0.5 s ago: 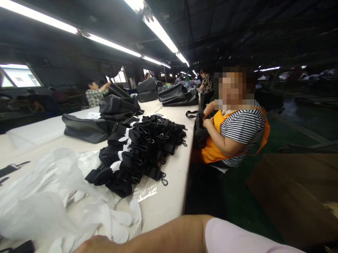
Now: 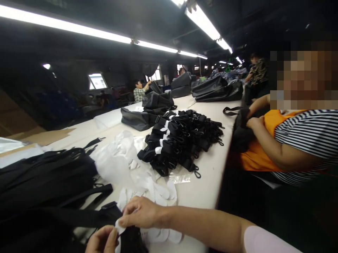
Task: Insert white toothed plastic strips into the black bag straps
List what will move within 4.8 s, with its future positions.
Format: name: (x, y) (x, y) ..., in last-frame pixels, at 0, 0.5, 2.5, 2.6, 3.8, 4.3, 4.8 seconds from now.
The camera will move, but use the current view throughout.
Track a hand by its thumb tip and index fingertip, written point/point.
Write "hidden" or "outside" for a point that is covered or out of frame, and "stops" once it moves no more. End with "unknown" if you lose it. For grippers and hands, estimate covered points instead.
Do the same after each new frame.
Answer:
black bag strap: (128, 235) (122, 232) (157, 168) (172, 135) hidden hidden hidden
white toothed plastic strip: (120, 226) (115, 226) (150, 151) (158, 116) hidden hidden hidden
right hand: (112, 234)/(125, 224) (110, 226)/(121, 224) (152, 146)/(158, 156) (166, 111)/(167, 116) unknown

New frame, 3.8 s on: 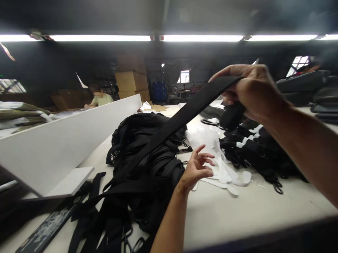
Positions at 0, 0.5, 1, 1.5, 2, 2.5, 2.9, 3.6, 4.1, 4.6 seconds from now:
black bag strap: (193, 108) (225, 198) (292, 238) outside outside outside outside outside outside (309, 221)
left hand: (216, 174)/(205, 146) (174, 160)/(180, 153) (282, 185)/(301, 188) outside outside outside outside outside outside outside/(326, 247)

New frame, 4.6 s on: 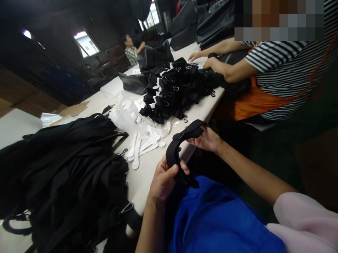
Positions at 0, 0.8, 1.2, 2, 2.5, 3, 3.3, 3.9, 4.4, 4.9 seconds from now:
black bag strap: (180, 139) (184, 142) (170, 162) (171, 166) (173, 160) (186, 168) (188, 163) (105, 150) (114, 148) (128, 145)
white toothed plastic strip: hidden hidden hidden hidden hidden hidden hidden hidden (149, 131) (141, 138)
left hand: (179, 166)/(180, 151) (183, 175)/(191, 169) (165, 177)/(170, 174) (168, 158)/(170, 155) (176, 163)/(169, 156) unknown
right hand: (194, 122)/(190, 124) (185, 107)/(177, 99) (188, 159)/(179, 143) (173, 167)/(169, 166) (172, 173)/(169, 166) (179, 167)/(174, 160) (185, 156)/(182, 157) (152, 127)/(148, 129) (151, 132)/(151, 135) (128, 144)/(134, 146)

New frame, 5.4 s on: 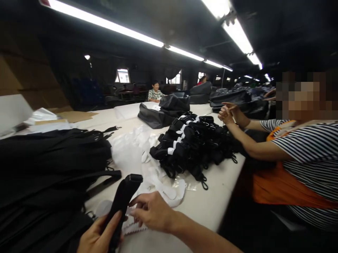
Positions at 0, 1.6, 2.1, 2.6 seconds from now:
black bag strap: (120, 205) hidden hidden (137, 232)
left hand: (125, 210)/(123, 220) (128, 217)/(133, 207) (127, 217)/(132, 212) (124, 221)/(129, 224)

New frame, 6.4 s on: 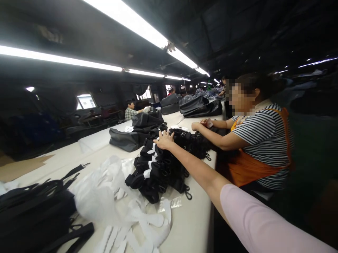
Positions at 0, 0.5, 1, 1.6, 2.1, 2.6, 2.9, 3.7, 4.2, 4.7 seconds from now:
black bag strap: (165, 141) (169, 139) (169, 149) hidden hidden hidden hidden hidden hidden hidden
right hand: (155, 140)/(161, 132) (161, 136)/(163, 133) (166, 142)/(168, 137) (127, 179)/(127, 173) unknown

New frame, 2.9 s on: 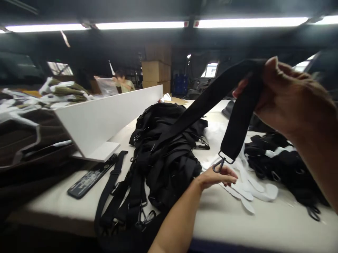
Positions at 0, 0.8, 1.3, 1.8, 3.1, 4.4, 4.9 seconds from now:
black bag strap: (217, 91) (278, 203) outside outside hidden outside outside
left hand: (240, 182)/(237, 178) (304, 225)/(291, 209) outside unknown
right hand: (270, 59)/(255, 71) outside unknown

